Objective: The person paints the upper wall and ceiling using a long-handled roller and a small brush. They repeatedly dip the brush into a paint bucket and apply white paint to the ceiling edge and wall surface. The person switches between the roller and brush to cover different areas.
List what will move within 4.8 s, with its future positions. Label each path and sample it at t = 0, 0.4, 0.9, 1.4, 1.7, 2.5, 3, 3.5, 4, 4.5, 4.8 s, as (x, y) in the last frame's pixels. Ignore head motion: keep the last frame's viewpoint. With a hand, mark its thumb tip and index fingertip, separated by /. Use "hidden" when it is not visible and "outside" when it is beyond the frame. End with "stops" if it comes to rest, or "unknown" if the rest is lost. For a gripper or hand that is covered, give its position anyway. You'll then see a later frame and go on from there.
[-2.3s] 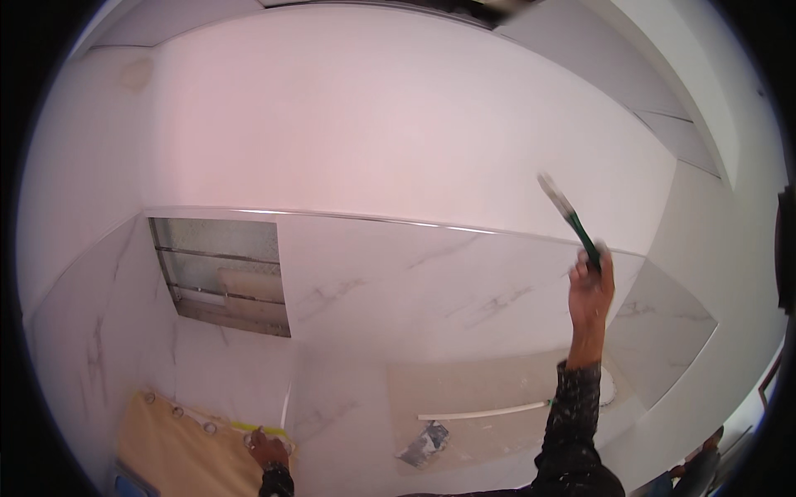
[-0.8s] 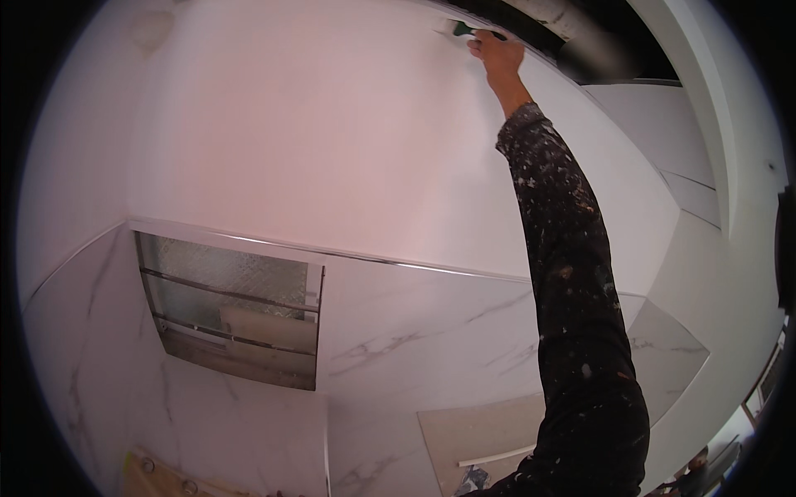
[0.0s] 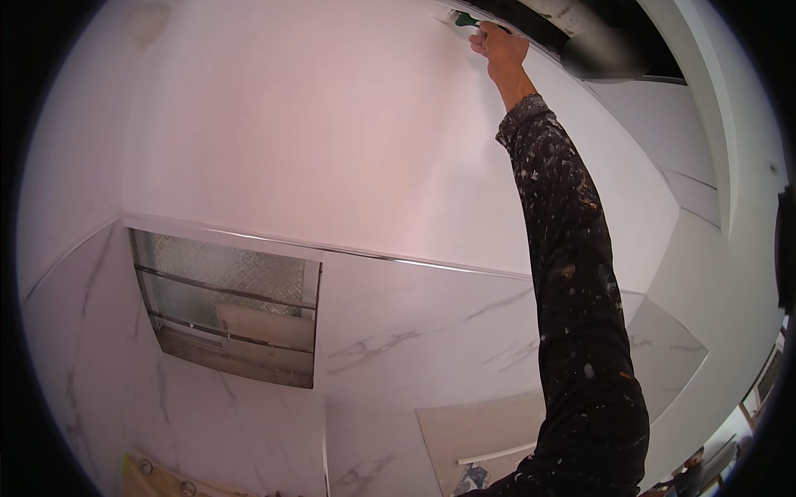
small green-handled paintbrush: (471, 21) (476, 22) (480, 29) (485, 30) (490, 31) (394, 16) (452, 16) (432, 18) (452, 25) (474, 33) (486, 36)
right hand: (482, 23)/(483, 27) (491, 23)/(491, 27) (497, 29)/(497, 32) (507, 30)/(504, 32) (514, 31)/(512, 33) outside/(402, 5) (467, 18)/(468, 17) (454, 19)/(455, 23) (476, 25)/(477, 31) (499, 33)/(498, 37) (511, 35)/(511, 40)

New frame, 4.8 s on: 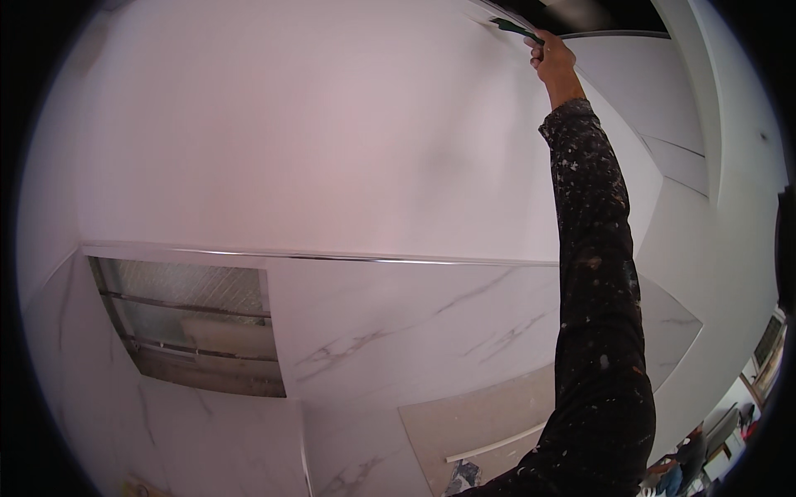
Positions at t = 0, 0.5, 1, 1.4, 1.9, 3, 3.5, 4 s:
small green-handled paintbrush: (510, 26) (500, 12) outside outside outside (529, 57) (682, 449) outside
right hand: (538, 30)/(534, 34) (489, 15)/(499, 19) outside outside outside/(460, 1) (532, 55)/(534, 52) (693, 454)/(685, 458) outside

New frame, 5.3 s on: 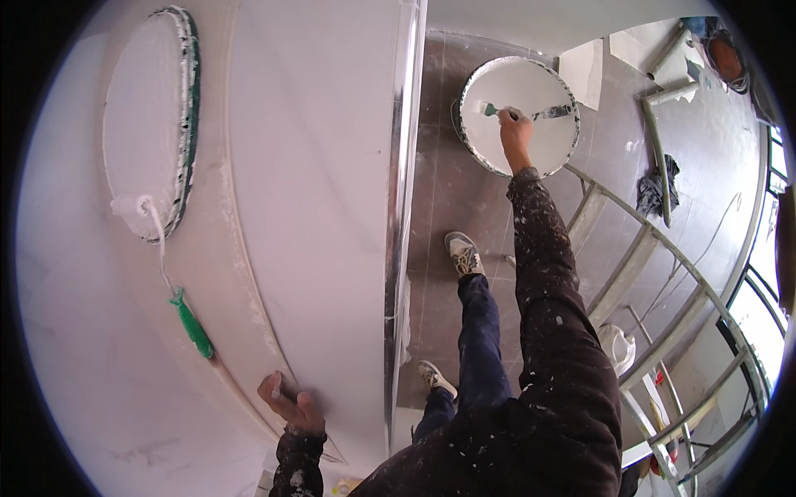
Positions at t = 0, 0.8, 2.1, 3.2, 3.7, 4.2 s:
small green-handled paintbrush: (498, 111) (501, 187) hidden hidden hidden hidden
left hand: (305, 397)/(275, 374) (322, 422)/(302, 411) (359, 492)/(357, 489) unknown
right hand: (502, 110)/(503, 111) (591, 243)/(550, 263) unknown

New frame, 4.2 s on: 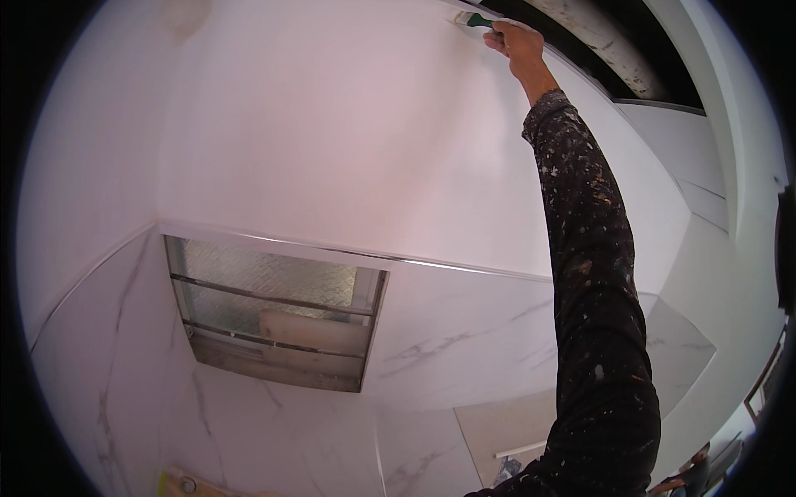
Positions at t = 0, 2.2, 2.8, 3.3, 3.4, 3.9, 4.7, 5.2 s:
small green-handled paintbrush: (483, 22) (495, 18) (555, 52) (453, 13) (456, 13) (472, 14) (493, 18) (502, 22)
right hand: (494, 22)/(491, 23) (497, 6)/(492, 13) (560, 43)/(561, 45) (458, 4)/(454, 7) (458, 4)/(454, 8) (476, 4)/(470, 11) (503, 9)/(493, 16) (522, 19)/(514, 25)

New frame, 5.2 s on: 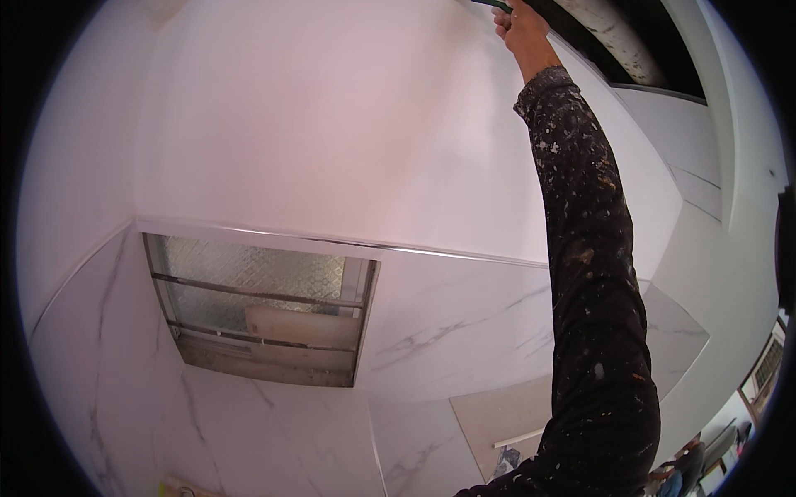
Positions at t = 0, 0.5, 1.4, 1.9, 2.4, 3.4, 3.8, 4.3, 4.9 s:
small green-handled paintbrush: (494, 4) (545, 37) (474, 5) (438, 6) outside (453, 3) (450, 4) outside outside
right hand: (514, 0)/(506, 7) (562, 35)/(557, 41) (476, 23)/(479, 6) (431, 20)/(432, 3) (436, 3)/outside (472, 11)/(467, 11) (454, 8)/outside outside outside

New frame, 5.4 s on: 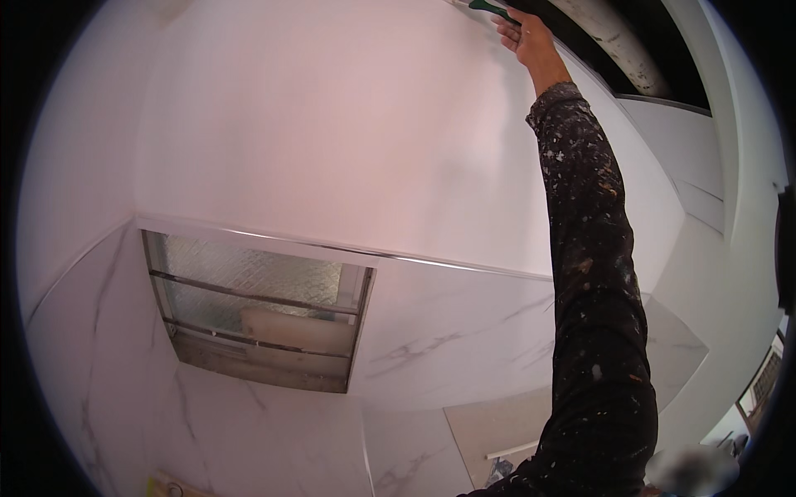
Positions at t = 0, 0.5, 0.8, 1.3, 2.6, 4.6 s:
small green-handled paintbrush: (486, 6) (534, 35) (619, 98) (563, 138) (561, 122) outside
right hand: (509, 10)/(505, 12) (563, 44)/(557, 42) (614, 98)/(616, 99) (575, 85)/(569, 97) (519, 86)/(508, 79) (567, 437)/(558, 436)

